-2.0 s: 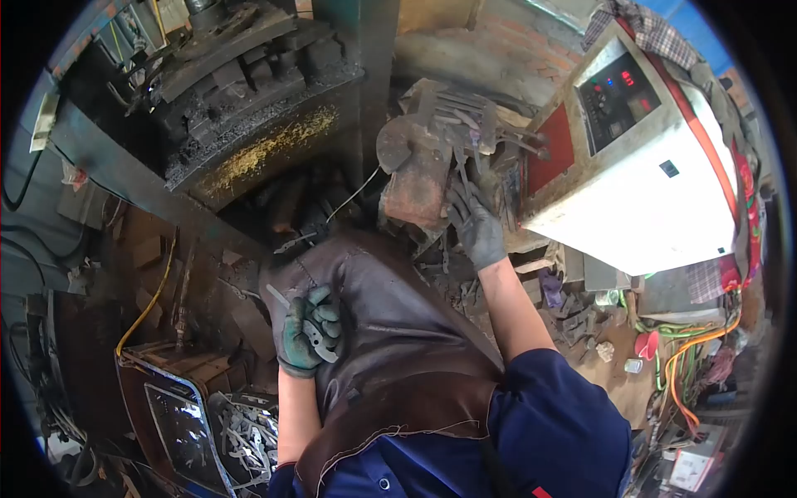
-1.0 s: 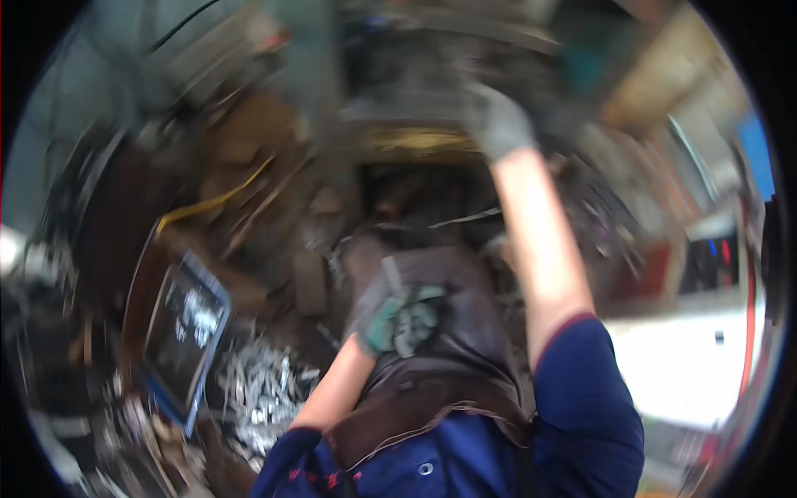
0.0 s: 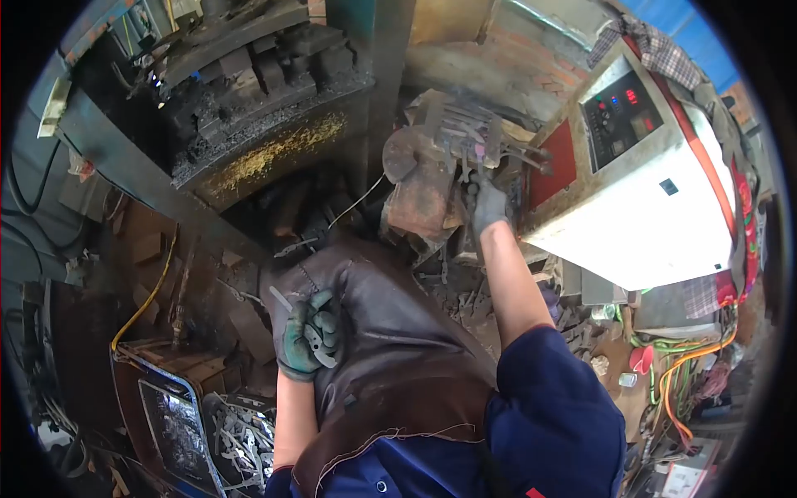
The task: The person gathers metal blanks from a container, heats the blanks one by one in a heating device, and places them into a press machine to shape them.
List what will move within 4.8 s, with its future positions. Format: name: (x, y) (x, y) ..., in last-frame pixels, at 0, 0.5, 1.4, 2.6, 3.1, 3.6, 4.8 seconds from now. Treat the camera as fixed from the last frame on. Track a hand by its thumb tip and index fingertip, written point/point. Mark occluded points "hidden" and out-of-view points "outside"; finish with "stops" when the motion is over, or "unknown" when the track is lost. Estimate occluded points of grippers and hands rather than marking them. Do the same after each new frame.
metal blank with glowing tip: (479, 164) (263, 92) hidden hidden hidden hidden hidden
left hand: (297, 304)/(325, 295) (290, 319)/(327, 296) (320, 323)/(345, 328) (297, 303)/(340, 294) (290, 311)/(322, 305) (297, 306)/(335, 296) (292, 308)/(334, 297)
right hand: (478, 174)/(473, 179) (290, 111)/(284, 123) (300, 296)/(304, 305) (365, 123)/(356, 141) (174, 265)/(167, 250) (450, 157)/(442, 163) (335, 225)/(327, 239)

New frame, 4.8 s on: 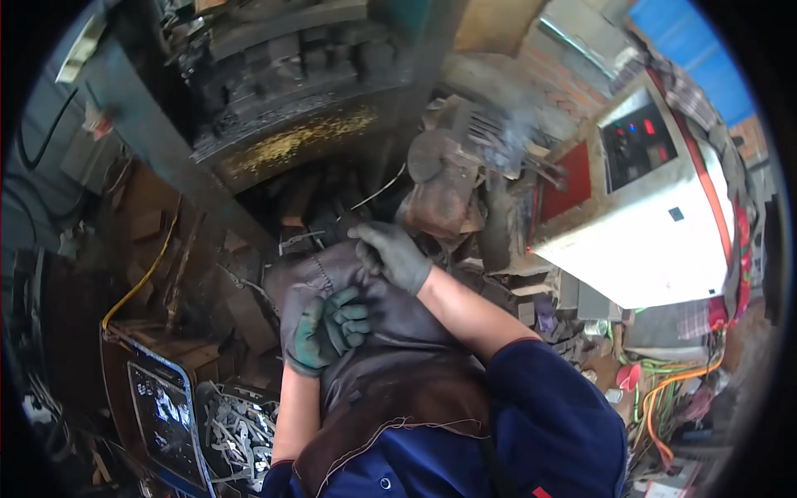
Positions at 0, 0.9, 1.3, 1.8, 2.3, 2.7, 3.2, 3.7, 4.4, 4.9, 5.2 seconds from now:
flat gray metal blank: hidden hidden (299, 57) (113, 408) hidden hidden hidden hidden hidden hidden hidden
left hand: (313, 299)/(356, 292) (262, 116)/(297, 129) (288, 63)/(316, 74) (151, 424)/(161, 407) (279, 481)/outside (274, 471)/(282, 478) (277, 462)/(248, 459) (289, 476)/(275, 479) (271, 478)/(274, 476) (262, 470)/(264, 474) (260, 465)/(258, 467)
right hand: (364, 219)/(354, 232) (350, 270)/(345, 278) (363, 253)/(356, 257) (325, 256)/(319, 262) (239, 429)/(231, 417) (238, 413)/(230, 399) (232, 473)/(244, 478) (234, 430)/(239, 433) (232, 442)/(235, 439) (237, 446)/(240, 441) (242, 446)/(246, 443)

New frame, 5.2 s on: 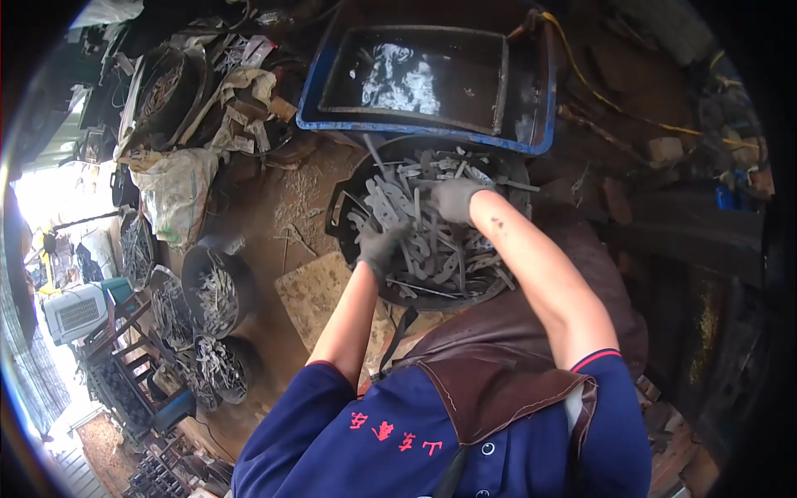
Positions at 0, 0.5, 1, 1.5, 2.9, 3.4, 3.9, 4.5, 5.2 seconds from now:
bundle of flat metal blanks: (389, 207) (411, 208) (412, 228) (375, 224) (431, 233) (437, 229) (462, 238) (466, 246) (581, 302)
flat gray metal blank: hidden hidden hidden hidden hidden hidden (518, 261) (557, 232) hidden
left hand: (407, 222)/(395, 211) (431, 229)/(424, 209) (431, 238)/(420, 213) (373, 222)/(361, 196) (415, 215)/(424, 189) (435, 237)/(452, 224) (437, 213)/(452, 168) (450, 223)/(462, 184) (585, 301)/(611, 267)
right hand: (442, 207)/(438, 206) (453, 229)/(453, 232) (447, 250)/(448, 249) (521, 220)/(513, 222) (507, 248)/(506, 234) (436, 277)/(467, 223) (547, 266)/(508, 244) (552, 301)/(564, 254) (588, 336)/(635, 278)

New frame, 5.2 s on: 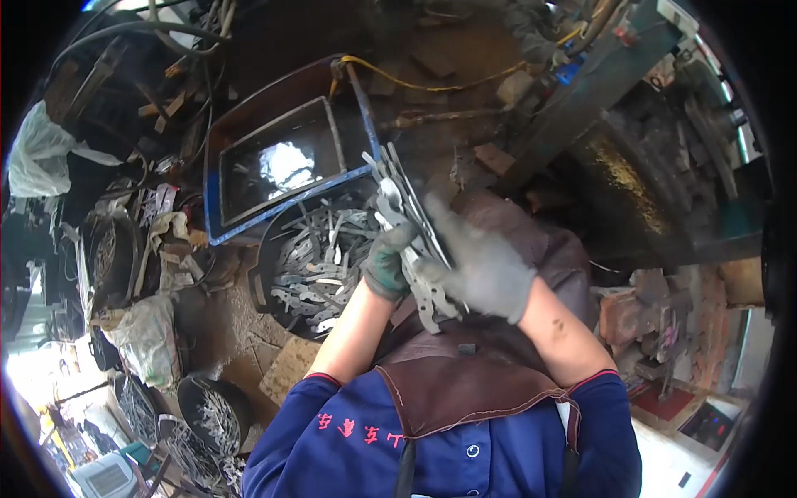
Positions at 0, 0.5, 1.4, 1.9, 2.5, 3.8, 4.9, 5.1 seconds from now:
bundle of flat metal blanks: (408, 234) (442, 287) (491, 275) stops
small bunch of flat metal blanks: hidden hidden hidden hidden hidden hidden (341, 267) (314, 241)
left hand: (409, 231)/(426, 196) (435, 288)/(476, 261) (507, 265)/(484, 260) (460, 258)/(419, 219) (397, 287)/(368, 244) (354, 249)/(329, 213) (357, 280)/(350, 259) (327, 258)/(316, 245)
right hand: (427, 251)/(446, 186) (428, 188)/(397, 221) (516, 260)/(480, 261) (519, 266)/(473, 253) (519, 263)/(473, 248) (519, 256)/(470, 245) stops

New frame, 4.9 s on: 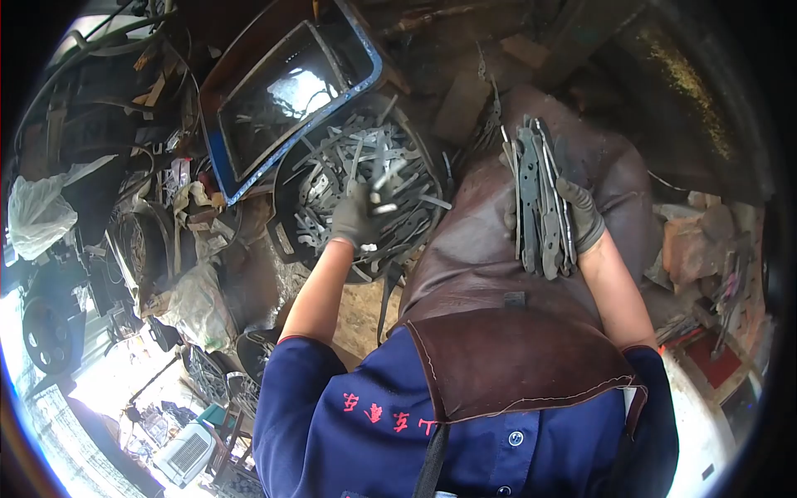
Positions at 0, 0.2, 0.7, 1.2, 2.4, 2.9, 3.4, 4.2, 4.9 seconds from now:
bundle of flat metal blanks: (539, 199) (536, 198) (535, 198) (535, 173) (524, 205) (535, 201) (679, 110) (728, 270) (701, 180)
small bunch of flat metal blanks: (361, 199) (322, 179) (280, 206) (485, 174) hidden hidden hidden hidden hidden
left hand: (382, 211)/(371, 188) (341, 194)/(326, 182) (254, 199)/(246, 172) (502, 162)/(509, 156) (543, 212)/(470, 138) (547, 221)/(540, 182) (690, 105)/(691, 114) (707, 279)/(726, 265) (693, 179)/(702, 186)
right hand: (567, 178)/(509, 175) (565, 180)/(504, 169) (560, 178)/(504, 159) (537, 157)/(509, 158) (532, 187)/(504, 176) (555, 198)/(527, 184) (689, 89)/(676, 80) (726, 266)/(737, 257) (706, 196)/(728, 179)

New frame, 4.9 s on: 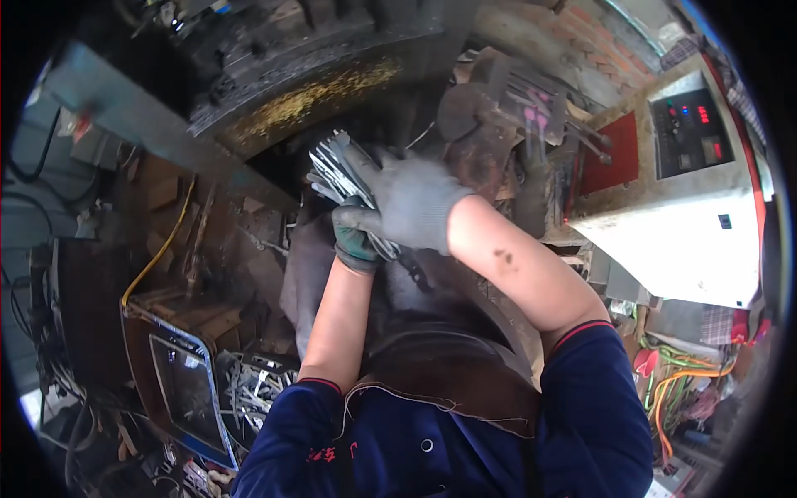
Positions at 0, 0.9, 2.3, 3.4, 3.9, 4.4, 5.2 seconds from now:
bundle of flat metal blanks: (349, 187) (292, 278) (331, 335) (315, 325) hidden hidden (339, 337)
metal blank with glowing tip: (529, 127) (529, 127) (529, 127) (446, 99) (282, 19) (274, 12) hidden
left hand: (347, 195)/(375, 163) (271, 296)/(309, 237) (299, 345)/(328, 287) (287, 329)/(322, 280) unknown
right hand: (345, 214)/(362, 137) (481, 326)/(481, 314) (500, 153)/(488, 153) (484, 164)/(456, 155) (295, 27)/(283, 40) (283, 9)/(275, 23) (320, 282)/(325, 269)

